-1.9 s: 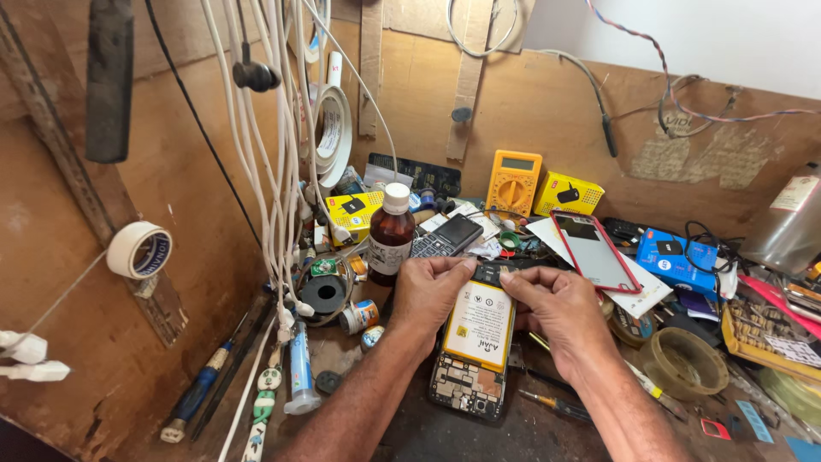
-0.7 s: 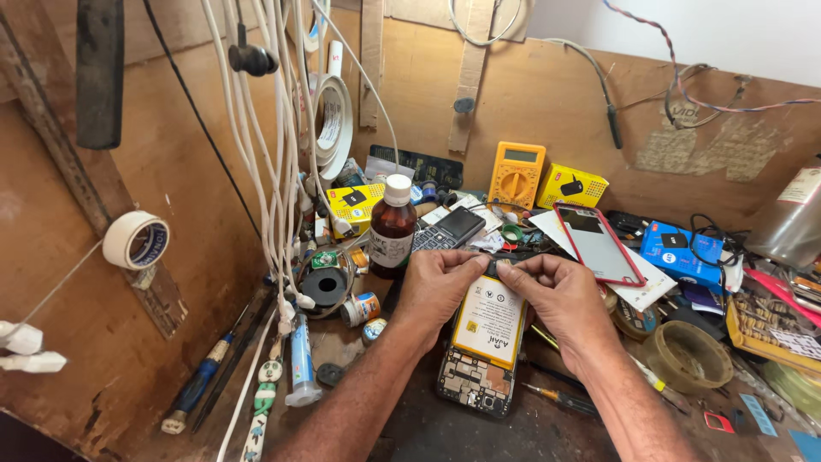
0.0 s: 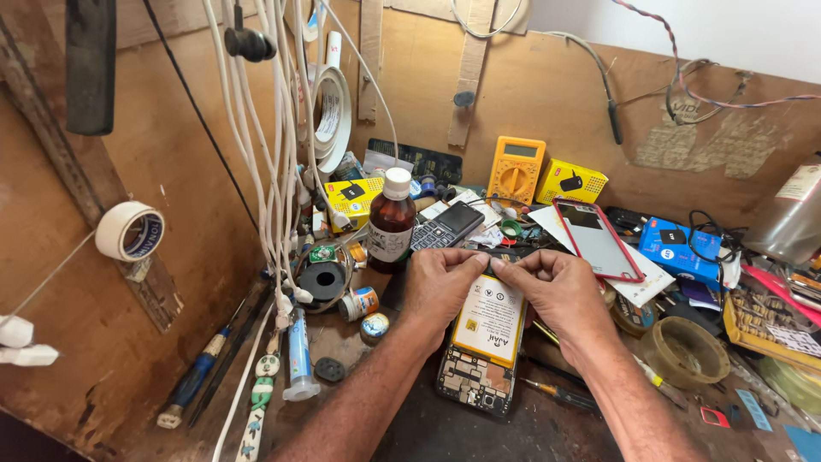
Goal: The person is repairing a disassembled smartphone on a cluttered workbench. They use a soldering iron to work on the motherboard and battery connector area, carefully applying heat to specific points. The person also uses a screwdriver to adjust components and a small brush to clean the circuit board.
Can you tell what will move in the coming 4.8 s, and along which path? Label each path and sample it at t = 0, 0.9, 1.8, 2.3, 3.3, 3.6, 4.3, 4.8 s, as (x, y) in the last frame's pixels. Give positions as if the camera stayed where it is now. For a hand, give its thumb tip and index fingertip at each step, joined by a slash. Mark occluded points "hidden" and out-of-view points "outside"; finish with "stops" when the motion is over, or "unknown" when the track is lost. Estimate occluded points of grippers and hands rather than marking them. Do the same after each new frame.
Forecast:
small black plastic phone cover piece: (491, 266) (500, 261) (499, 265) (501, 264) (504, 257) (522, 246) hidden hidden
left hand: (486, 257)/(489, 262) (489, 282)/(495, 254) (490, 285)/(494, 257) stops
right hand: (500, 266)/(507, 274) (523, 275)/(531, 254) (519, 281)/(535, 268) (520, 280)/(539, 270) (525, 273)/(529, 268) (540, 261)/(542, 260) (570, 264)/(583, 263) (508, 271)/(509, 266)

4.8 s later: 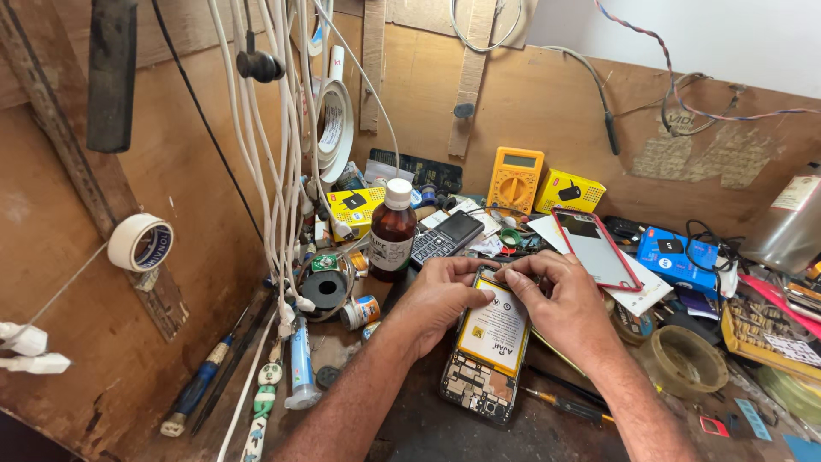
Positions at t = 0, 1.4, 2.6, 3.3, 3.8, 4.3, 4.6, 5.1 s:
left hand: (490, 299)/(500, 272) (489, 296)/(499, 275) (482, 281)/(491, 275) (478, 281)/(486, 273) (477, 281)/(484, 272) (477, 278)/(485, 270) (481, 277)/(489, 269) (485, 278)/(493, 270)
right hand: (507, 279)/(508, 275) (508, 282)/(512, 279) (514, 280)/(512, 270) (513, 297)/(507, 286) (506, 299)/(503, 287) (520, 287)/(515, 277) (521, 276)/(521, 268) (506, 283)/(512, 275)

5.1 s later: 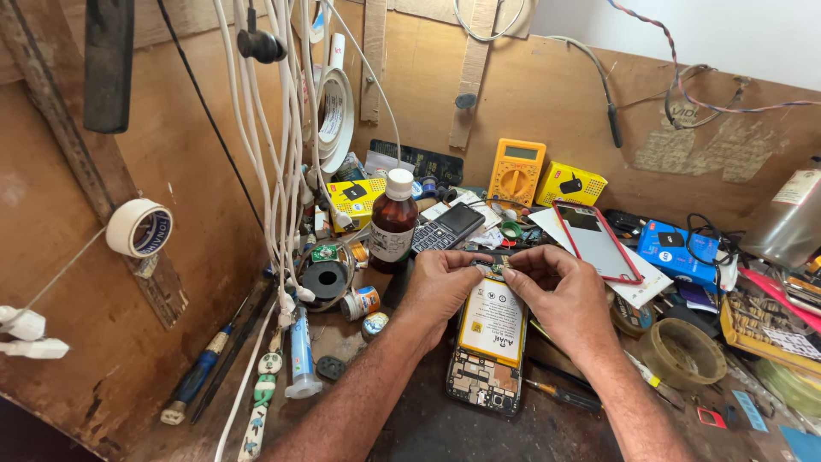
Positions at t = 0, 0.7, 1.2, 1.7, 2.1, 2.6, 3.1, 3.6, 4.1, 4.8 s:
opened smartphone with yellow-edged battery: (491, 338) (492, 338) (493, 339) (495, 339) (495, 337) (487, 337) (474, 341) stops
small black plastic phone cover piece: hidden hidden hidden hidden hidden hidden hidden (550, 328) (562, 283) (587, 285)
right hand: (507, 275)/(513, 268) (508, 280)/(512, 267) (511, 276)/(513, 266) (515, 267)/(513, 271) (515, 267)/(515, 271) (560, 256)/(556, 255) (573, 330)/(583, 327) (558, 347)/(580, 337) (587, 297)/(577, 290) (594, 295)/(574, 285)

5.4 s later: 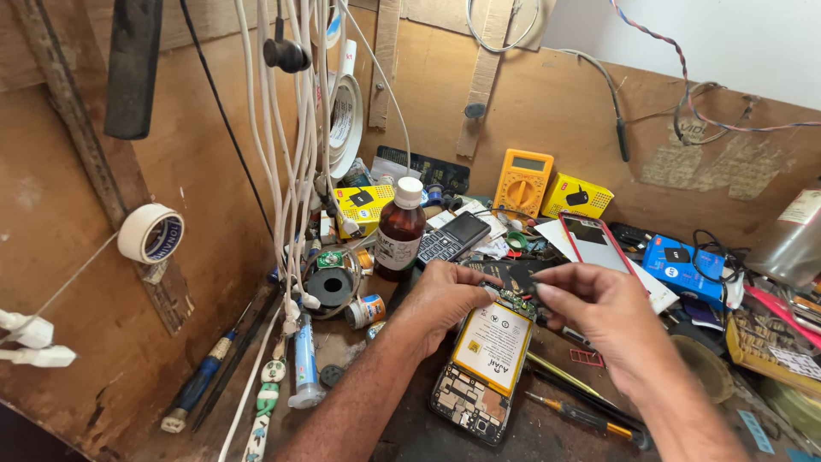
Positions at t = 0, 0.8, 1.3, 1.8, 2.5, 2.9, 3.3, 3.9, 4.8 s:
small black plastic phone cover piece: (522, 278) (506, 296) (508, 297) (508, 297) (507, 297) (509, 294) (509, 292) (511, 292) (516, 294)
left hand: (495, 298)/(502, 287) (494, 301)/(502, 292) (492, 304)/(502, 292) (491, 308)/(505, 292) (493, 307)/(508, 291) (500, 300)/(513, 290) (498, 284)/(506, 283) (496, 282)/(504, 278) (492, 280)/(502, 278)
right hand: (541, 296)/(536, 283) (523, 304)/(523, 298) (525, 304)/(525, 298) (526, 305)/(526, 299) (523, 304)/(526, 301) (524, 304)/(526, 295) (520, 297)/(521, 292) (529, 295)/(528, 304) (543, 283)/(528, 307)

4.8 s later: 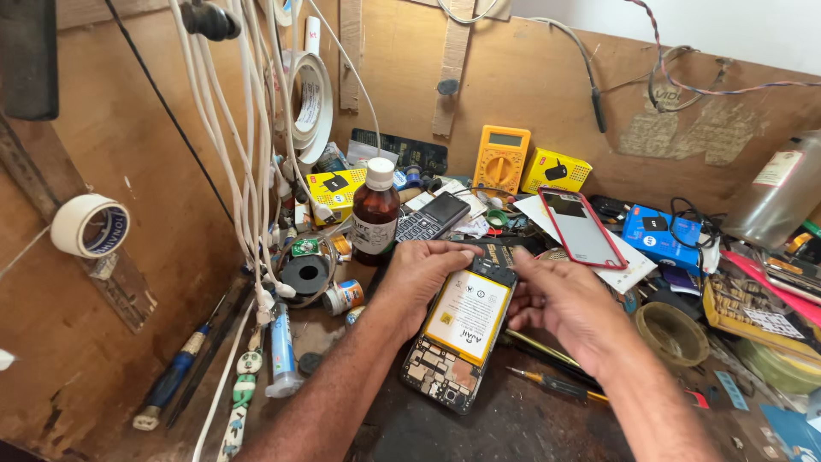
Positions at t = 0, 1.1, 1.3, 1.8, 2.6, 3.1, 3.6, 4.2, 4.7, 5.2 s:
opened smartphone with yellow-edged battery: (460, 334) (454, 337) (459, 335) (447, 336) (445, 344) stops
small black plastic phone cover piece: (494, 271) (484, 274) (487, 271) (484, 278) (485, 294) (485, 295) (477, 291) stops
left hand: (469, 258)/(480, 255) (469, 255)/(476, 259) (468, 254)/(477, 257) (463, 267)/(470, 264) (461, 284)/(473, 276) (461, 284)/(472, 279) stops
right hand: (520, 257)/(506, 283) (501, 281)/(495, 289) (506, 275)/(503, 284) (552, 267)/(545, 272) (512, 309)/(517, 311) (506, 277)/(507, 280) (479, 280)/(483, 281) (483, 282)/(481, 283) (475, 283)/(481, 283) (479, 278)/(485, 277)

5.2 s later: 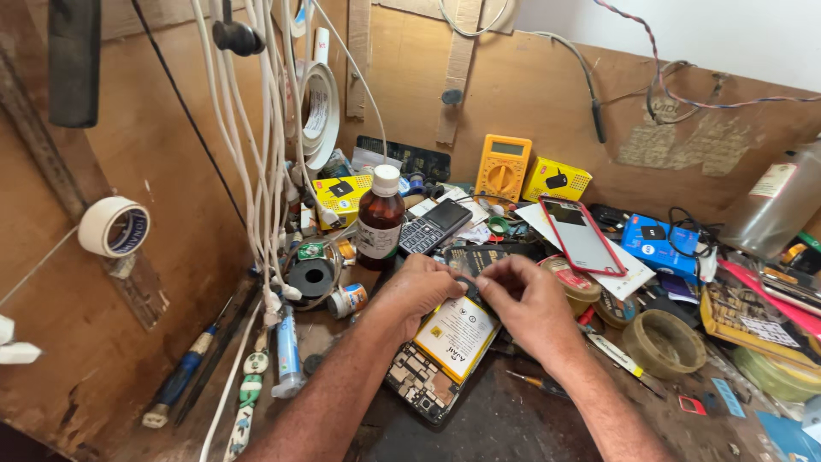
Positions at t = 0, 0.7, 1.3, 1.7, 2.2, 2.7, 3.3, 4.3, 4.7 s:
yellow-green precision screwdriver: hidden (525, 343) (528, 249) (525, 260) (520, 263) (515, 265) (514, 269) (533, 241) (533, 250)
right hand: (482, 283)/(488, 282) (529, 352)/(523, 334) (529, 244)/(539, 232) (523, 259)/(545, 223) (520, 262)/(539, 227) (516, 262)/(534, 229) (516, 266)/(534, 235) (537, 236)/(559, 205) (536, 246)/(559, 217)

